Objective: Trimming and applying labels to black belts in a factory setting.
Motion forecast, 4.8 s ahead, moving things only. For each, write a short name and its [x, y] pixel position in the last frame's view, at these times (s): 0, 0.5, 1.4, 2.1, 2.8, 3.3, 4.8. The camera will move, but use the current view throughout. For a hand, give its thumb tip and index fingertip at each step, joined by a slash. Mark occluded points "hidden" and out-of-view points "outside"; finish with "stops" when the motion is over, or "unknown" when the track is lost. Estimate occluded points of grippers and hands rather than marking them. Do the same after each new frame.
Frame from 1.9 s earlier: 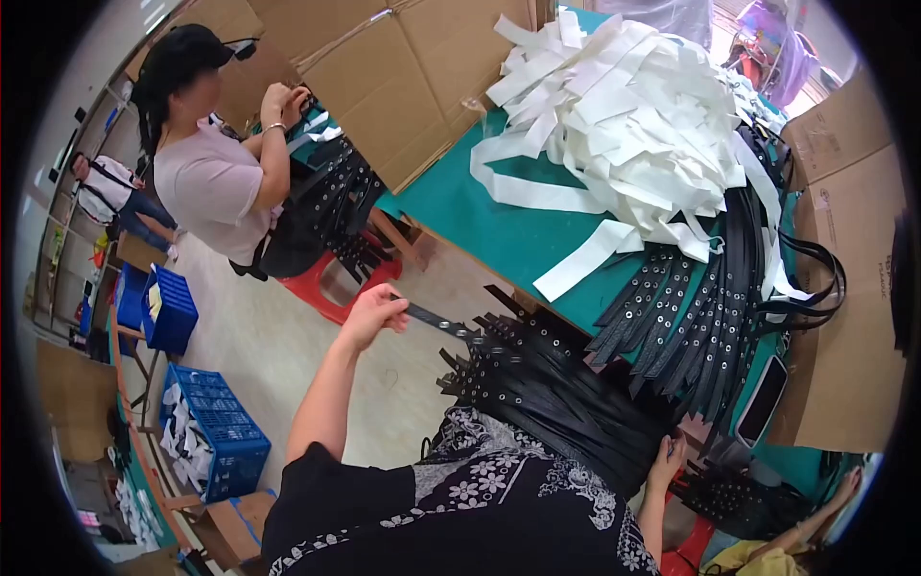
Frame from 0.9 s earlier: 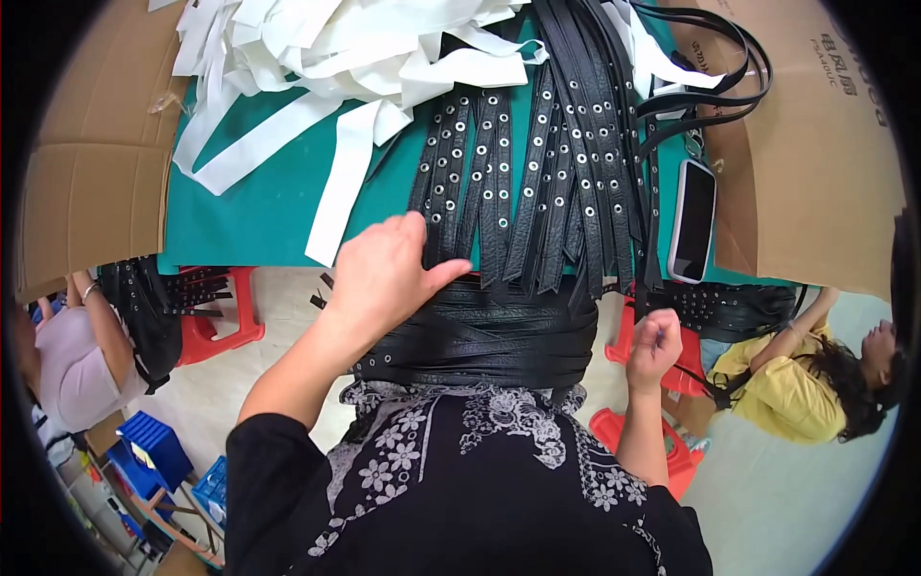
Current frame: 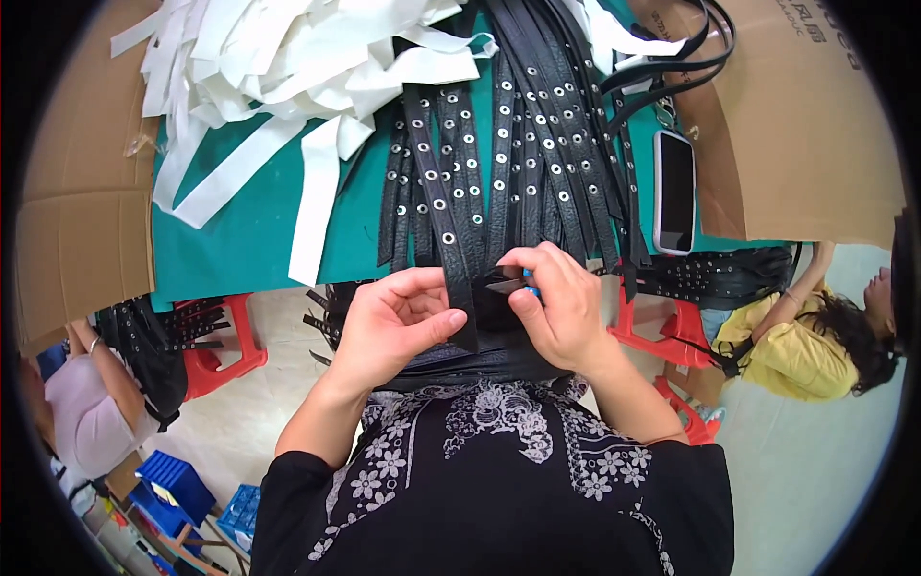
blue-handled thread snips: [515, 284] [532, 285] [537, 274] [535, 275] [531, 268] [549, 297] [513, 244]
black belt with eyelets: [437, 206] [467, 190] [483, 184] [483, 191] [480, 199] [480, 203] [481, 211]
left hand: [460, 318]/[457, 277] [512, 304]/[498, 292] [521, 296]/[512, 286] [506, 306]/[501, 285] [494, 308]/[494, 286] [495, 301]/[498, 289] [484, 311]/[505, 326]
right hand: [508, 291]/[515, 261] [528, 302]/[540, 279] [537, 287]/[546, 281] [544, 287]/[548, 257] [542, 282]/[551, 256] [553, 315]/[561, 283] [478, 267]/[473, 277]

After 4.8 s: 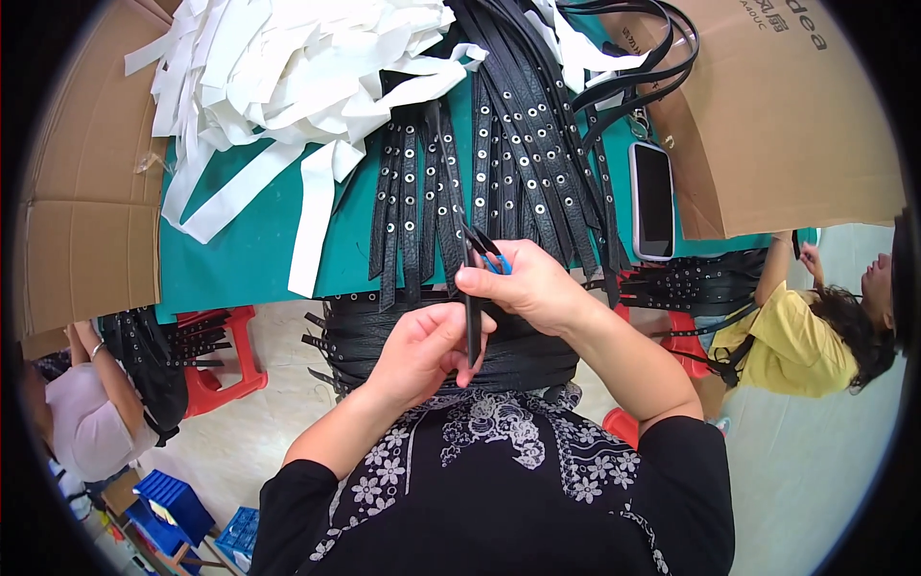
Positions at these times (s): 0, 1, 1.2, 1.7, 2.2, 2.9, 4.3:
blue-handled thread snips: [489, 252] [505, 309] [500, 309] [497, 299] [475, 299] [464, 294] [496, 235]
black belt with eyelets: [459, 223] [490, 231] [488, 232] [487, 223] [480, 217] [475, 210] [450, 223]
left hand: [465, 315]/[485, 329] [484, 339]/[493, 326] [478, 335]/[486, 322] [463, 323]/[481, 321] [453, 330]/[466, 326] [443, 328]/[455, 321] [445, 345]/[472, 342]
right hand: [457, 273]/[455, 285] [507, 324]/[521, 301] [509, 319]/[517, 299] [509, 313]/[520, 286] [498, 309]/[502, 285] [485, 303]/[492, 281] [469, 250]/[454, 247]

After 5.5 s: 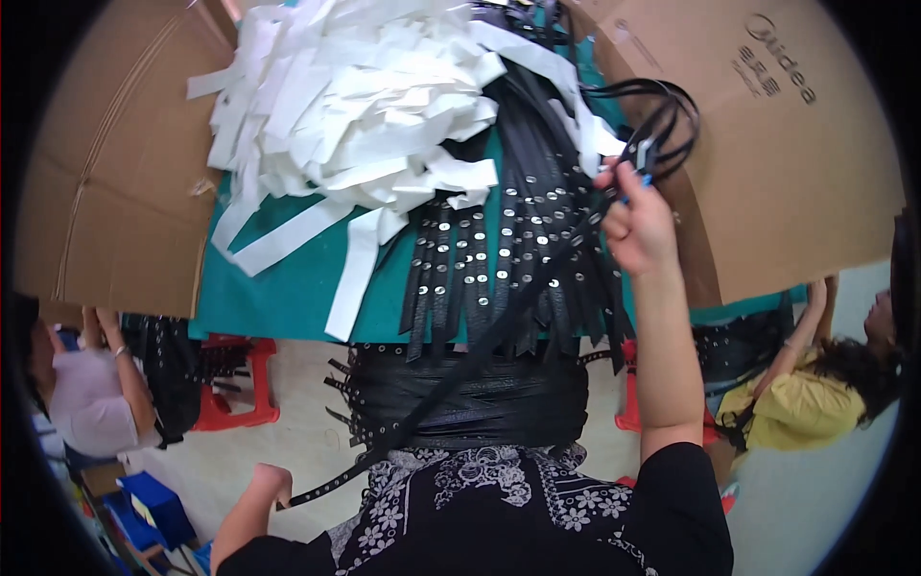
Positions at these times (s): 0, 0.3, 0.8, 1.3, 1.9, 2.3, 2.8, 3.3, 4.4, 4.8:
blue-handled thread snips: [642, 167] [588, 281] [626, 287] [626, 301] [603, 315] [586, 325] [534, 317] [501, 288] [542, 353] [540, 351]
black belt with eyelets: [475, 360] [490, 341] [507, 351] [478, 354] [500, 416] hidden hidden hidden hidden hidden
black belt with eyelets: hidden hidden hidden hidden hidden hidden [465, 271] [478, 277] [509, 275] [505, 275]
left hand: [284, 507]/[276, 496] [452, 359]/[454, 318] [490, 355]/[503, 364] [426, 373]/[444, 354] [580, 448]/[597, 418] [443, 343]/[424, 328] [465, 341]/[483, 336] [471, 354]/[505, 355] [518, 365]/[517, 346] [519, 361]/[516, 342]
right hand: [628, 165]/[610, 162] [566, 272]/[544, 270] [609, 279]/[588, 266] [637, 288]/[631, 293] [731, 361]/[722, 356] [563, 316]/[556, 316] [511, 322]/[497, 322] [492, 288]/[468, 309] [541, 370]/[550, 343] [540, 364]/[547, 343]

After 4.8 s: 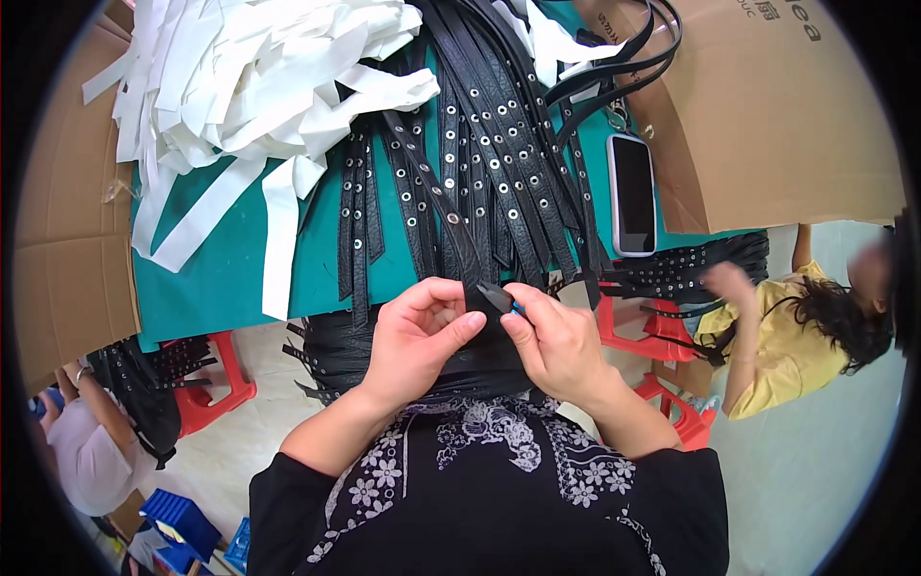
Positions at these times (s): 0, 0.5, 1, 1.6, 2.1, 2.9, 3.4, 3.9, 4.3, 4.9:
blue-handled thread snips: [504, 301] [512, 299] [499, 301] [509, 278] [528, 277] [478, 330] [476, 320] [448, 251] [446, 244] [458, 325]
black belt with eyelets: [449, 213] [454, 222] [450, 225] [448, 225] [447, 221] [416, 230] [417, 231] [411, 236] [385, 244] [410, 237]
left hand: [480, 317]/[473, 295] [475, 324]/[470, 297] [466, 325]/[463, 295] [440, 315]/[458, 305] [437, 314]/[449, 312] [433, 336]/[437, 313] [430, 333]/[436, 312] [425, 344]/[455, 333] [428, 353]/[439, 339] [441, 351]/[453, 351]
right hand: [507, 317]/[511, 290] [518, 316]/[518, 284] [514, 316]/[510, 287] [516, 291]/[511, 264] [525, 293]/[514, 270] [497, 340]/[492, 308] [493, 329]/[491, 308] [431, 259]/[417, 277] [422, 261]/[438, 237] [475, 337]/[478, 303]

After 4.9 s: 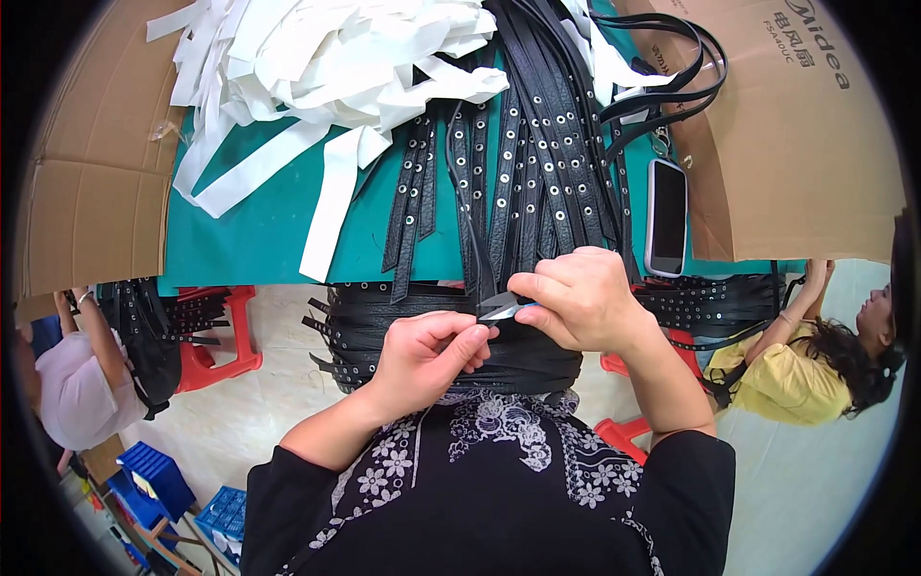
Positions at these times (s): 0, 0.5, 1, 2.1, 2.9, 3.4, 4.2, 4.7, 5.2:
blue-handled thread snips: [501, 307] [499, 315] [564, 243] [535, 207] [682, 279] [636, 310] [487, 290] [522, 293] [508, 290]
black belt with eyelets: [466, 219] [482, 220] [463, 224] [463, 307] [553, 298] [484, 349] hidden hidden hidden
black belt with eyelets: hidden hidden hidden hidden hidden hidden [433, 207] [478, 200] [480, 205]
left hand: [480, 331]/[490, 335] [477, 334]/[490, 344] [457, 339]/[469, 352] [421, 334]/[433, 336] [450, 361]/[459, 324] [537, 382]/[551, 361] [423, 292]/[428, 274] [488, 313]/[483, 294] [488, 315]/[481, 303]
right hand: [516, 320]/[523, 289] [512, 325]/[519, 296] [537, 249]/[534, 252] [537, 174]/[538, 180] [660, 265]/[679, 273] [618, 306]/[631, 310] [493, 300]/[504, 286] [526, 308]/[542, 289] [514, 302]/[532, 282]

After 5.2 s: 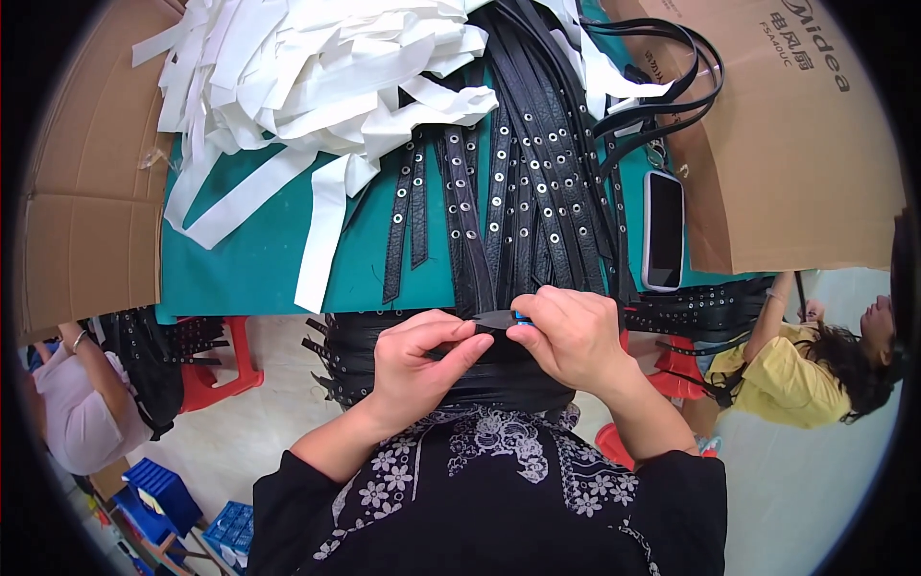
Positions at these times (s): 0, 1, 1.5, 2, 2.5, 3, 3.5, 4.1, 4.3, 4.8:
blue-handled thread snips: [502, 320] [529, 286] [511, 291] [512, 298] [510, 293] [504, 305] [500, 299] [521, 287] [542, 270] [498, 264]
black belt with eyelets: [471, 233] [474, 234] [464, 236] [473, 233] [476, 238] [468, 239] [470, 239] [470, 240] [466, 243] [444, 253]
left hand: [483, 345]/[475, 333] [463, 339]/[464, 329] [471, 344]/[460, 317] [475, 342]/[474, 309] [472, 340]/[478, 314] [464, 336]/[474, 319] [464, 338]/[474, 319] [471, 345]/[478, 318] [468, 346]/[476, 315] [447, 352]/[463, 325]
right hand: [508, 333]/[526, 310] [498, 309]/[502, 306] [483, 303]/[480, 302] [512, 311]/[524, 283] [511, 305]/[524, 285] [511, 315]/[523, 290] [508, 311]/[521, 289] [522, 292]/[529, 277] [523, 278]/[522, 276] [463, 287]/[479, 273]

